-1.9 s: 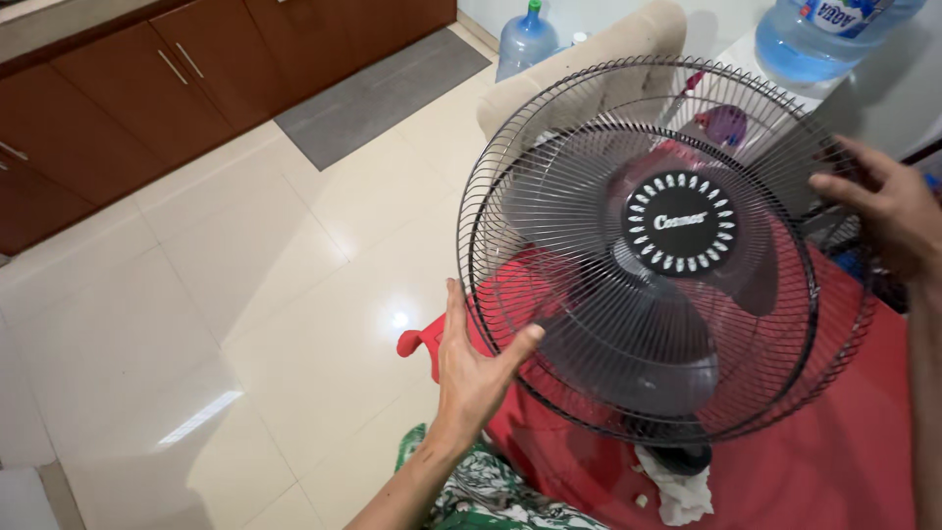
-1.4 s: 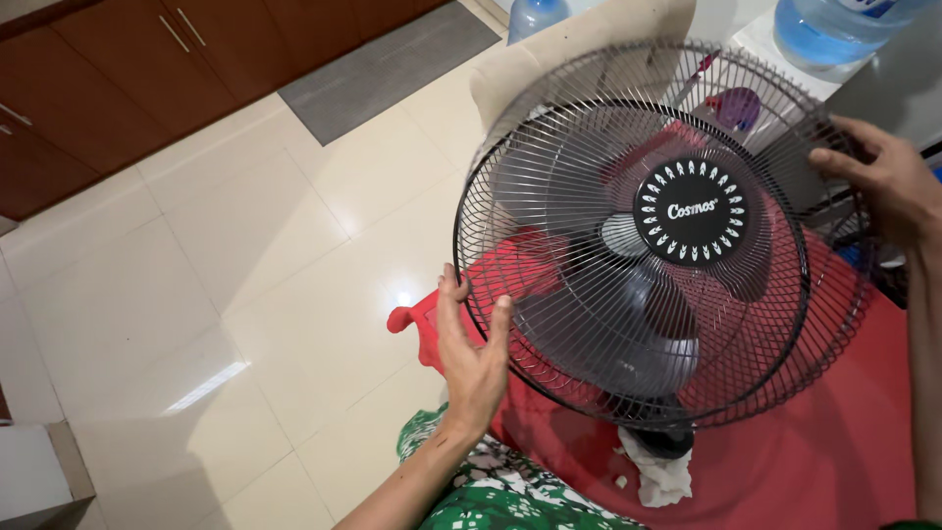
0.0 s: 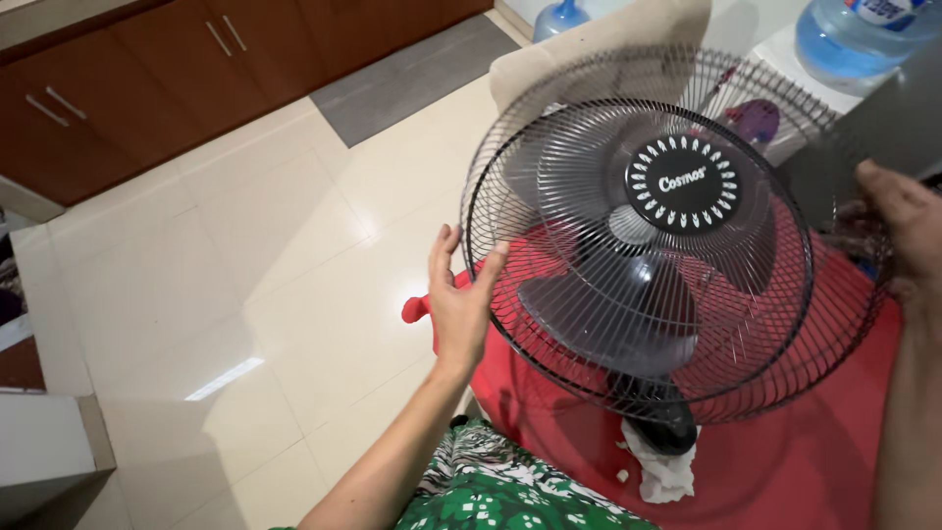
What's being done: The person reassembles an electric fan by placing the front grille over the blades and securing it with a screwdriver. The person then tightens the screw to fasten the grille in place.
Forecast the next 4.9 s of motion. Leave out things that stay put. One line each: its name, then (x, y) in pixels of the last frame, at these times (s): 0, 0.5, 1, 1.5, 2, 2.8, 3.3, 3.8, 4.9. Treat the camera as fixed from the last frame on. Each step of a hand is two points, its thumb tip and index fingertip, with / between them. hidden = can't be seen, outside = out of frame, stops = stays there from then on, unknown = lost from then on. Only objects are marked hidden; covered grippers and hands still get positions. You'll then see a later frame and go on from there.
black wire front fan grille with Cosmos badge: (683, 183) (662, 202) (659, 209) (660, 214) (657, 214) (654, 213) (654, 215) (655, 213) (646, 202)
right hand: (866, 173)/(858, 182) (811, 207)/(804, 200) (801, 215)/(797, 206) (805, 224)/(806, 212) (802, 223)/(815, 208) (799, 218)/(811, 209) (804, 206)/(799, 200) (808, 202)/(790, 200) (845, 208)/(770, 197)

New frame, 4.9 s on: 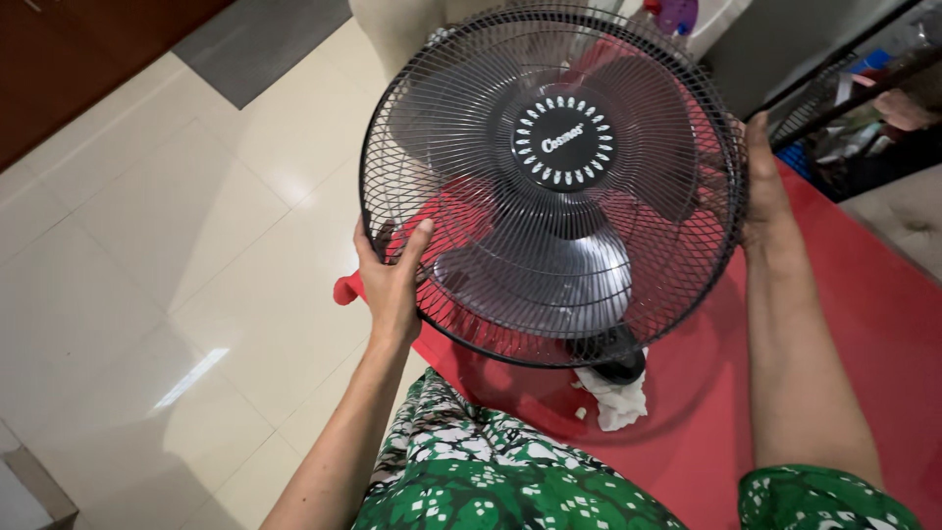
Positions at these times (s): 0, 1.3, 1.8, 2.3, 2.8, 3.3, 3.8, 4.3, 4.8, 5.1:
black wire front fan grille with Cosmos badge: (562, 141) (565, 151) (587, 172) (607, 185) (611, 198) (614, 217) (599, 200) (601, 196) (579, 178) (572, 177)
black electric fan body with blades and rear guard: (549, 174) (553, 182) (571, 192) (580, 202) (579, 208) (580, 211) (574, 209) (576, 207) (559, 192) (554, 191)
left hand: (425, 227)/(376, 206) (393, 200)/(363, 190) (396, 190)/(387, 188) (399, 181)/(386, 169) (403, 182)/(401, 166) (409, 192)/(395, 151) (403, 189)/(398, 167) (405, 180)/(400, 163) (401, 173)/(399, 157) (398, 174)/(397, 162)
right hand: (767, 114)/(693, 111) (771, 109)/(698, 122) (761, 141)/(731, 152) (765, 123)/(735, 140) (761, 131)/(736, 146) (767, 137)/(745, 150) (762, 125)/(747, 138) (751, 122)/(724, 146) (752, 81)/(691, 112) (765, 126)/(736, 147)

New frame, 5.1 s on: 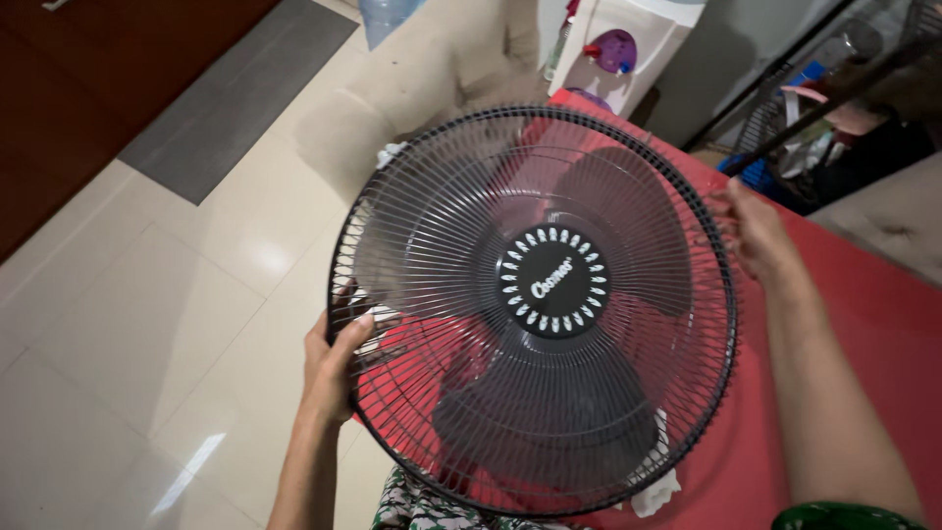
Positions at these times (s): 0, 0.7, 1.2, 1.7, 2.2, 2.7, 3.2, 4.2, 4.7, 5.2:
black wire front fan grille with Cosmos badge: (553, 281) (520, 279) (483, 269) (494, 272) (522, 266) (533, 261) (536, 263) (555, 271) (547, 268) (612, 280)
black electric fan body with blades and rear guard: (537, 299) (522, 299) (500, 293) (506, 297) (527, 292) (535, 288) (535, 291) (522, 279) (516, 272) (581, 289)
screwdriver with clear handle: hidden hidden hidden hidden (739, 191) (745, 182) (742, 180) (483, 80) (586, 59) (690, 136)
left hand: (364, 319)/(361, 292) (347, 310)/(361, 291) (314, 311)/(337, 299) (318, 311)/(336, 298) (331, 300)/(349, 297) (345, 296)/(362, 294) (349, 299)/(368, 293) (386, 305)/(382, 273) (391, 307)/(387, 289) (400, 300)/(398, 280)
right hand: (734, 179)/(706, 195) (629, 286)/(628, 284) (617, 279)/(618, 282) (646, 231)/(644, 241) (708, 183)/(687, 191) (709, 180)/(700, 190) (709, 183)/(698, 187) (482, 86)/(477, 74) (570, 75)/(599, 93) (703, 141)/(691, 152)

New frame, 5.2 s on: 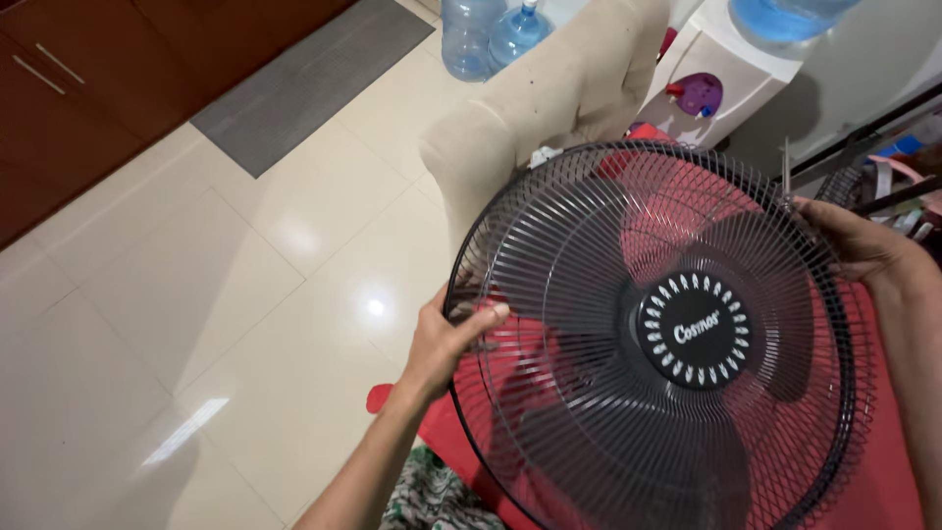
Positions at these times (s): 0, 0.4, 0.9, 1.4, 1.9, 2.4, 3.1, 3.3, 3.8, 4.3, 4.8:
black wire front fan grille with Cosmos badge: (696, 328) (680, 311) (685, 336) (690, 338) (698, 332) stops
black electric fan body with blades and rear guard: (659, 331) (650, 322) (655, 336) (656, 328) (659, 315) stops
screwdriver with clear handle: (786, 197) (790, 195) (809, 188) (730, 113) (613, 120) (609, 124) (606, 111) stops
left hand: (502, 310)/(493, 289) (494, 285)/(488, 268) (501, 294)/(492, 267) (509, 298)/(498, 261) (511, 295)/(495, 256) (510, 293)/(492, 260) (514, 298)/(494, 261) (513, 298)/(493, 260) (513, 295)/(495, 261) (512, 294)/(496, 263) (515, 302)/(497, 261)
right hand: (801, 204)/(783, 213) (799, 203)/(778, 216) (808, 200)/(781, 202) (739, 116)/(724, 124) (610, 126)/(607, 125) (611, 131)/(605, 127) (615, 117)/(607, 107) (619, 121)/(609, 110) (613, 125)/(603, 116) (609, 128)/(601, 119) (616, 129)/(603, 110)

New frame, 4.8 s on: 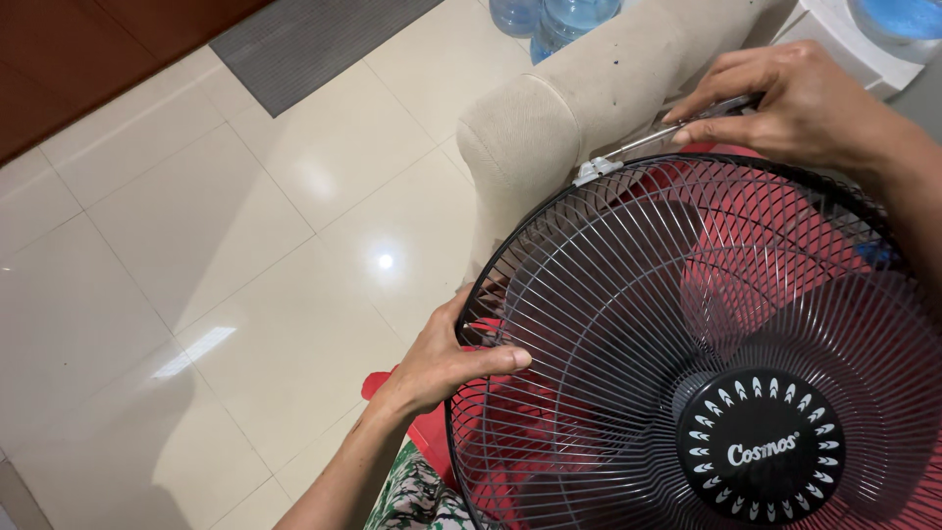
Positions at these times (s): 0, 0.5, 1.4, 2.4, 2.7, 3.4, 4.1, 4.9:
black wire front fan grille with Cosmos badge: (761, 448) (763, 451) (763, 445) (762, 446) (764, 444) (760, 443) (764, 444) (740, 420)
screwdriver with clear handle: (677, 127) (686, 127) (682, 119) (686, 123) (683, 126) (686, 123) (696, 129) (712, 126)
left hand: (523, 362)/(510, 289) (525, 361)/(514, 281) (529, 357)/(517, 287) (526, 358)/(521, 293) (526, 356)/(517, 289) (525, 356)/(516, 290) (524, 353)/(517, 288) (523, 321)/(511, 272)
right hand: (688, 146)/(675, 118) (707, 120)/(707, 119) (702, 134)/(694, 110) (698, 137)/(699, 111) (703, 125)/(699, 115) (707, 123)/(704, 114) (689, 147)/(696, 112) (707, 182)/(698, 149)

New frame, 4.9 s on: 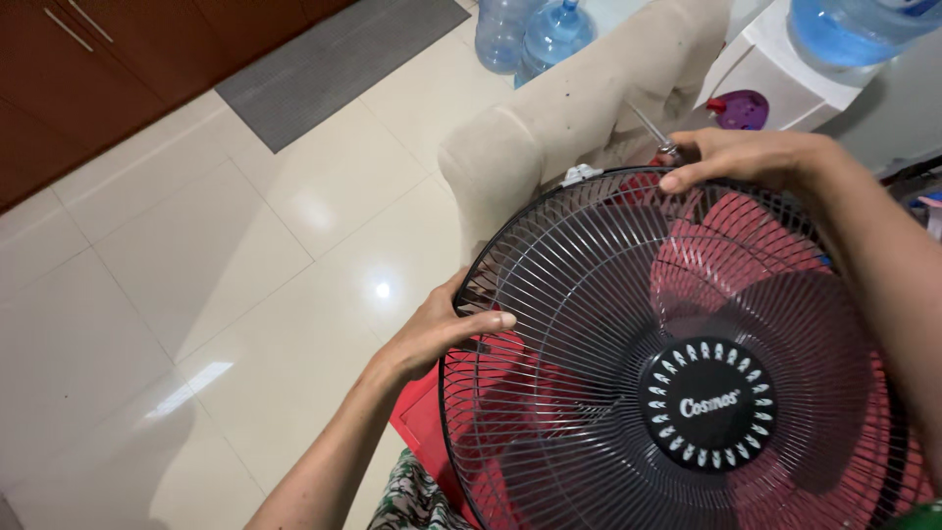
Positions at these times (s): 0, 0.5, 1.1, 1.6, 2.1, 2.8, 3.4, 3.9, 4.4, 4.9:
black wire front fan grille with Cosmos badge: (708, 403) (704, 414) (697, 413) (704, 427) stops
left hand: (506, 321)/(495, 281) (601, 169)/(581, 175) (620, 228)/(586, 196) (596, 163)/(588, 173) (597, 170)/(587, 186) (591, 163)/(595, 171) (593, 164)/(596, 175) (595, 166)/(595, 175) (592, 165)/(597, 175) (598, 165)/(606, 167)
right hand: (664, 192)/(658, 165) (665, 197)/(665, 183) (669, 198)/(666, 176) (684, 146)/(681, 152) (681, 160)/(675, 151) (683, 147)/(674, 128) (682, 151)/(677, 135) (678, 152)/(673, 139) (680, 153)/(676, 141) (677, 156)/(673, 147)

